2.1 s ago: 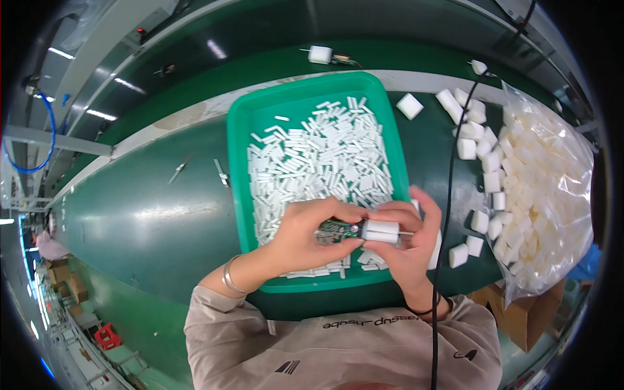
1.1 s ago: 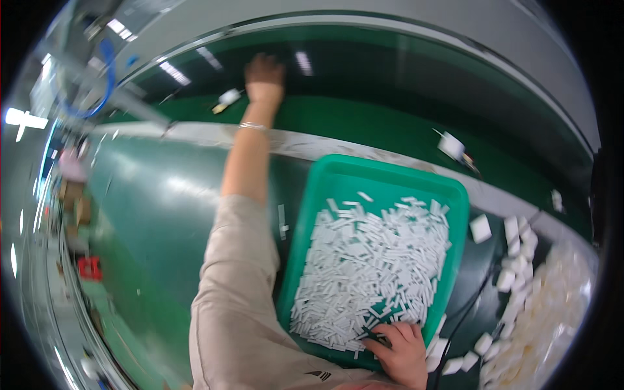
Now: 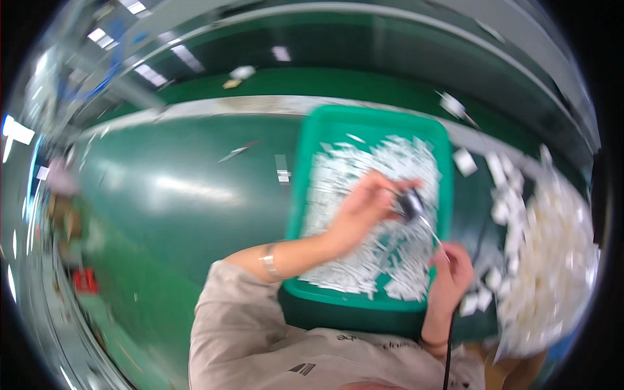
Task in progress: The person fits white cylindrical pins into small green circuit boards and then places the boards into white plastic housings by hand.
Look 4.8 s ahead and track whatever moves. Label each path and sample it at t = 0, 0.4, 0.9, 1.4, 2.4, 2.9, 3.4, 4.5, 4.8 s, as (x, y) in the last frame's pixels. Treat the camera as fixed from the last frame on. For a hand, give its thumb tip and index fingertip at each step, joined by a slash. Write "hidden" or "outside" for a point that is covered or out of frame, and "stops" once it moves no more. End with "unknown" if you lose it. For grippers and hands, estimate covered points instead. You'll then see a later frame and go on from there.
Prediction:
green circuit board module: (409, 204) (427, 213) (434, 227) (406, 247) (403, 211) (399, 222) (393, 239) (360, 97) (233, 73)
white housing block: (464, 162) (464, 162) (464, 162) (464, 162) (470, 174) (447, 240) (426, 257) (376, 94) (240, 64)
white cylindrical pin: (441, 246) (440, 254) (434, 249) (423, 261) (421, 218) (425, 235) hidden hidden hidden
left hand: (389, 193)/(393, 192) (394, 197)/(393, 197) (402, 216)/(399, 210) (409, 273)/(419, 242) (408, 229)/(407, 202) (408, 245)/(412, 216) (406, 259)/(414, 235) (318, 104)/(315, 96) (220, 77)/(216, 80)
right hand: (438, 253)/(440, 247) (434, 262)/(442, 247) (432, 257)/(439, 246) (426, 267)/(435, 261) (469, 177)/(472, 157) (442, 250)/(456, 234) (414, 267)/(439, 259) (400, 273)/(420, 240) (383, 295)/(390, 260)

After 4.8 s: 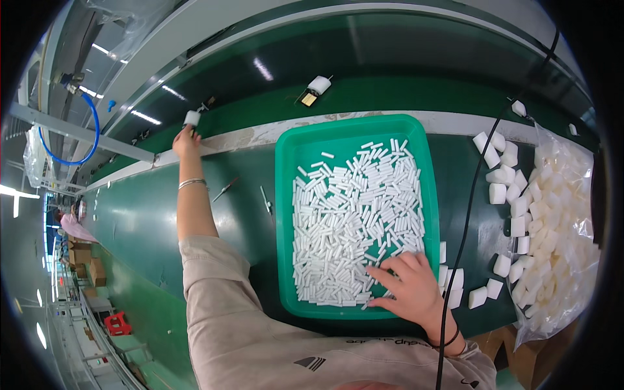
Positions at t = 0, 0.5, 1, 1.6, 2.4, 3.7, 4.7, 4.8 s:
green circuit board module: (189, 128) (203, 126) stops
green circuit board module: (208, 102) (223, 100) (264, 95) (360, 226) (365, 260) (351, 220) (357, 256) (359, 257)
white housing block: (482, 141) (482, 141) (482, 141) (482, 141) (482, 141) (455, 170) (396, 269) (396, 272)
white cylindrical pin: hidden hidden hidden (413, 250) (399, 261) (385, 229) hidden hidden
left hand: (190, 124)/(188, 127) (213, 106)/(213, 87) (258, 95)/(267, 87) (357, 235)/(362, 207) (384, 290)/(390, 254) (373, 241)/(371, 218) (383, 283)/(387, 253) (386, 283)/(390, 249)
right hand: (377, 303)/(375, 268) (385, 292)/(379, 286) (383, 300)/(380, 282) (415, 256)/(421, 253) (406, 264)/(411, 258) (455, 180)/(461, 167) (387, 288)/(409, 273) (387, 287)/(408, 277)

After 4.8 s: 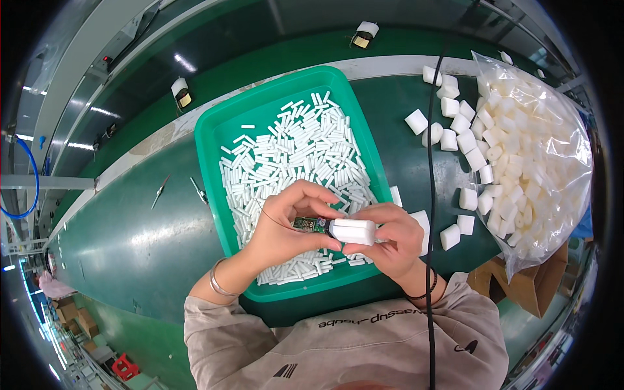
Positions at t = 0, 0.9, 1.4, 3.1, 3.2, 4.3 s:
green circuit board module: (312, 225) (93, 148) (190, 92) stops
green circuit board module: (110, 130) (110, 130) (110, 115) (308, 213) (310, 214) (316, 221)
white housing block: (354, 231) (100, 139) (197, 76) stops
left hand: (340, 245)/(333, 207) (106, 144)/(107, 152) (126, 119)/(124, 112) (326, 230)/(315, 169) (329, 235)/(319, 173) (342, 241)/(335, 210)
right hand: (343, 250)/(363, 233) (344, 243)/(343, 213) (354, 255)/(351, 240) (367, 226)/(356, 183) (367, 227)/(355, 183) (367, 225)/(367, 217)

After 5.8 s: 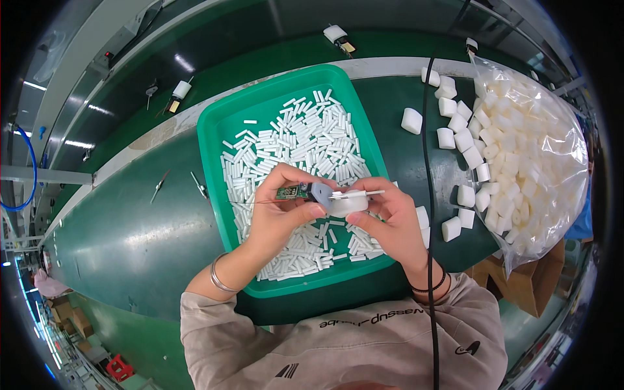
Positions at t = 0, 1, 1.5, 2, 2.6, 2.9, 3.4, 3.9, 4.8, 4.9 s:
green circuit board module: (303, 193) (316, 212) (126, 128) (112, 139) stops
green circuit board module: (151, 91) (151, 91) (151, 91) (151, 91) (203, 44) (291, 160) (302, 185) (322, 214) (302, 185) (299, 184)
white housing block: (348, 203) (357, 217) (128, 112) (114, 127) stops
white cylindrical pin: hidden hidden hidden hidden hidden (372, 203) (372, 202) (354, 215) (335, 184) (333, 182)
left hand: (325, 210)/(310, 181) (339, 230)/(335, 204) (132, 123)/(134, 128) (129, 104)/(109, 105) (220, 56)/(224, 49) (298, 189)/(309, 147) (316, 203)/(317, 163) (344, 233)/(342, 203) (322, 192)/(324, 176) (321, 190)/(322, 172)
right hand: (351, 216)/(352, 187) (350, 232)/(377, 224) (343, 235)/(345, 202) (344, 264)/(339, 228) (346, 242)/(347, 237) (367, 211)/(371, 195) (368, 208)/(373, 196) (363, 220)/(369, 210) (405, 127)/(417, 109) (405, 133)/(414, 116)

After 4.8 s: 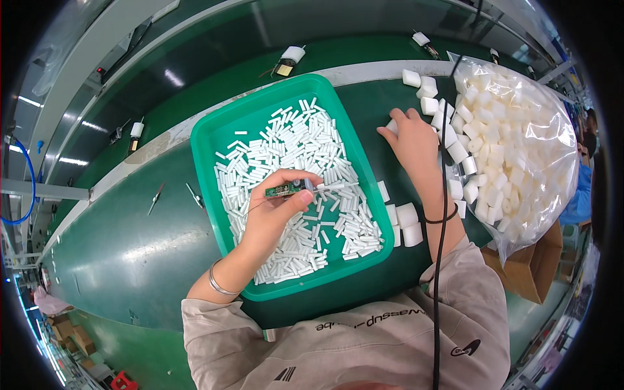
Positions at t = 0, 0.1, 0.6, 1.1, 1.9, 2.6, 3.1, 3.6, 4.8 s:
green circuit board module: (290, 188) (287, 187) (295, 206) (296, 208) (314, 219) (98, 154) (168, 113) stops
green circuit board module: (119, 132) (119, 132) (119, 132) (119, 132) (119, 132) (119, 132) (129, 94) (307, 160) (309, 200)
white housing block: (393, 127) (394, 127) (344, 190) (353, 208) (355, 221) (95, 149) (157, 113) stops
white cylindrical pin: (322, 186) (320, 185) (330, 204) (328, 207) hidden hidden hidden hidden hidden
left hand: (309, 194)/(311, 180) (309, 193)/(309, 176) (321, 223)/(313, 195) (319, 228)/(307, 196) (339, 233)/(333, 206) (107, 151)/(99, 167) (159, 108)/(151, 100) (314, 183)/(310, 148) (323, 210)/(326, 179)
right hand: (388, 129)/(399, 110) (388, 134)/(396, 117) (350, 208)/(345, 173) (353, 218)/(357, 192) (345, 231)/(357, 201) (333, 231)/(328, 205) (334, 255)/(330, 247) (327, 245)/(325, 236) (349, 207)/(346, 196)

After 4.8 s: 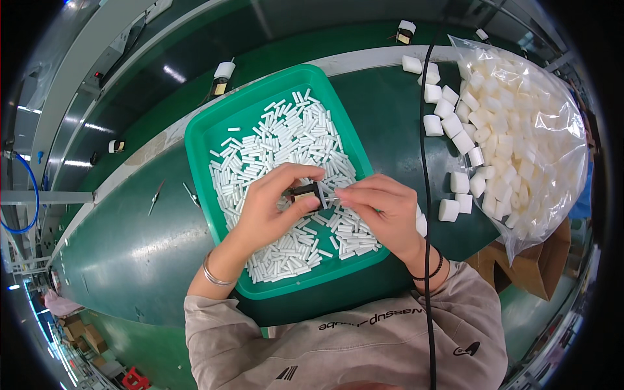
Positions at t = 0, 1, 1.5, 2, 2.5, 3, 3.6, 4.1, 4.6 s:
green circuit board module: (306, 196) (307, 199) (306, 197) (295, 185) (291, 189) (301, 201) (305, 210) (300, 209) (295, 199)
white housing block: (459, 182) (459, 182) (459, 182) (446, 180) (356, 194) (342, 199) (341, 205) (341, 205) (331, 207)
white cylindrical pin: (334, 199) (332, 206) (332, 202) (325, 195) (318, 187) hidden hidden hidden hidden
left hand: (319, 207)/(322, 174) (324, 221)/(321, 166) (319, 216)/(320, 188) (309, 200)/(306, 175) (309, 206)/(293, 175) (321, 215)/(312, 190) (325, 221)/(326, 194) (322, 219)/(323, 194) (318, 216)/(320, 188)
right hand: (348, 203)/(343, 192) (342, 213)/(344, 203) (351, 214)/(350, 200) (454, 192)/(456, 174) (352, 209)/(354, 180) (345, 209)/(357, 167) (357, 211)/(352, 191) (360, 204)/(352, 189) (335, 227)/(338, 197)

